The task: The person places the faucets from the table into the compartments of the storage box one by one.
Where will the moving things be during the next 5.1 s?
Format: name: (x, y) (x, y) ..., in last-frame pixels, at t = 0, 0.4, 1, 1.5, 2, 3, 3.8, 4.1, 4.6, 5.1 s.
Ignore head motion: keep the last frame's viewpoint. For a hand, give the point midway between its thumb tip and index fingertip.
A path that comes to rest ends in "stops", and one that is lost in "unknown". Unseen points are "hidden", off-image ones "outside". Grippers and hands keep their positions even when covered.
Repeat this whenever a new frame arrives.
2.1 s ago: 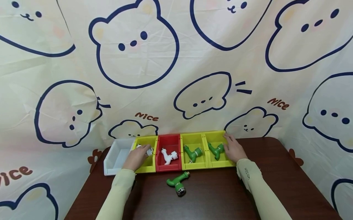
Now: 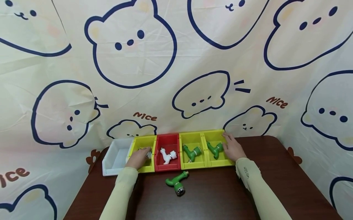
green plastic faucet: (177, 183) (177, 183) (177, 183) (177, 183) (177, 183) (178, 188) (175, 184) (169, 177) (155, 164) (130, 152)
left hand: (148, 156) (149, 156) (148, 156) (145, 145) (170, 174) (178, 191) (176, 186) (170, 178) (155, 166) (129, 153)

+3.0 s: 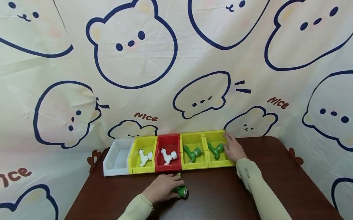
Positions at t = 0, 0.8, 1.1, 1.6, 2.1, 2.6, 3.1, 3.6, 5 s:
green plastic faucet: (179, 189) (175, 184) (170, 177) (155, 165) (130, 152) (120, 150) (120, 153) (121, 154) (122, 158)
left hand: (179, 192) (177, 186) (171, 178) (155, 166) (130, 153) (120, 152) (119, 155) (120, 156) (122, 159)

